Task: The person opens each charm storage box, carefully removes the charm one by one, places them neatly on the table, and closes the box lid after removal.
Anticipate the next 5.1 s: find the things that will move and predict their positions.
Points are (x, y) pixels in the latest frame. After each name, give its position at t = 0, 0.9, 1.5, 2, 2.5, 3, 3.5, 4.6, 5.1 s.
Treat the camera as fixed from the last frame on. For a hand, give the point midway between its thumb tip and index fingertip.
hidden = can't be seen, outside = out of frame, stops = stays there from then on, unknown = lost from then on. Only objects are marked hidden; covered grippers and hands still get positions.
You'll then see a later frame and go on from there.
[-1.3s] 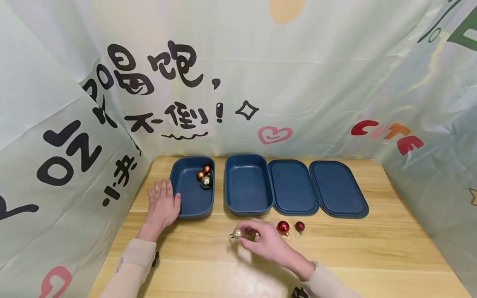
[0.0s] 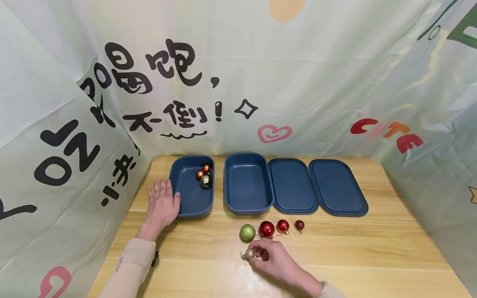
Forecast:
right hand: (253, 258) (254, 260) (254, 259) (255, 258) (253, 250) (244, 220) (223, 203) (195, 179) (194, 177)

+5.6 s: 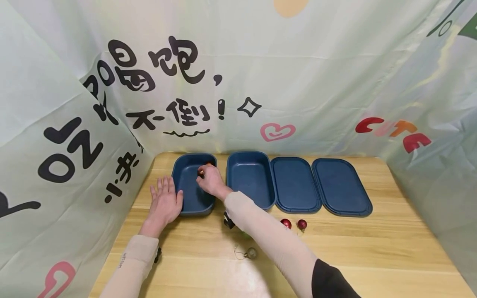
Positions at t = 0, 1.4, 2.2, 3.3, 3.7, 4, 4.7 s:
large shiny gold bauble: hidden hidden (190, 182) (186, 182) (189, 180) (192, 180) (199, 193)
right hand: (200, 174) (198, 179) (194, 182) (190, 183) (193, 183) (196, 184) (204, 197)

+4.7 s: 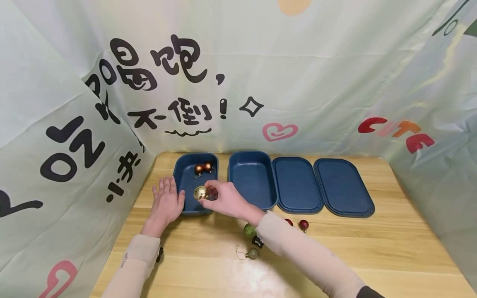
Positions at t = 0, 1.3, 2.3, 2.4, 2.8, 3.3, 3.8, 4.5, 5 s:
large shiny gold bauble: (200, 193) (243, 207) (265, 217) (268, 219) (276, 226) (276, 240) (273, 249) stops
right hand: (205, 197) (249, 211) (271, 222) (274, 223) (281, 231) (281, 244) (279, 253) stops

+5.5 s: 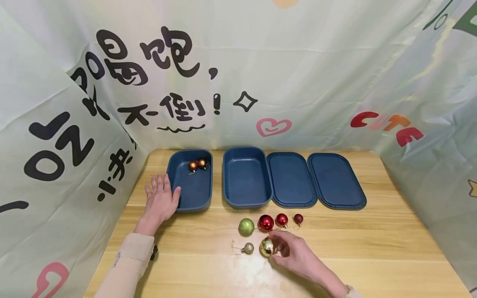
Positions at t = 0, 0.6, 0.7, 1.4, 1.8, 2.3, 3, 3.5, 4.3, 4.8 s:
right hand: (274, 249) (274, 251) (274, 251) (275, 237) (272, 225) (265, 216) (233, 182) (210, 172) (192, 168) (193, 164)

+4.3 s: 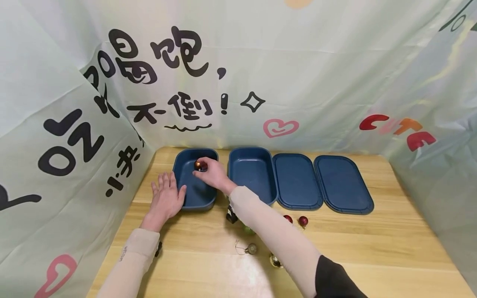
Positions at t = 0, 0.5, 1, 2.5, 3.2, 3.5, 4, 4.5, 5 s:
small copper bauble: (198, 166) (198, 164) (198, 164) (193, 169) (192, 173) (191, 175) (191, 170) (193, 167) (203, 174)
right hand: (198, 167) (199, 163) (198, 162) (195, 171) (195, 174) (194, 176) (192, 173) (195, 169) (205, 176)

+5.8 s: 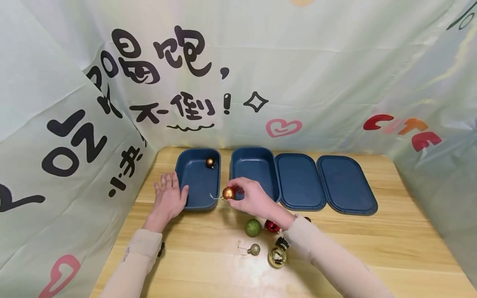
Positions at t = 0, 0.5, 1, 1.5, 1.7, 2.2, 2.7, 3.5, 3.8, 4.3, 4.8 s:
small copper bauble: (228, 193) (249, 199) (265, 205) (272, 210) (273, 211) (276, 214) (277, 217) (284, 225) (289, 231) (296, 240) (299, 245)
right hand: (231, 195) (251, 204) (268, 209) (275, 214) (276, 214) (279, 217) (280, 219) (287, 230) (293, 233) (301, 244) (302, 248)

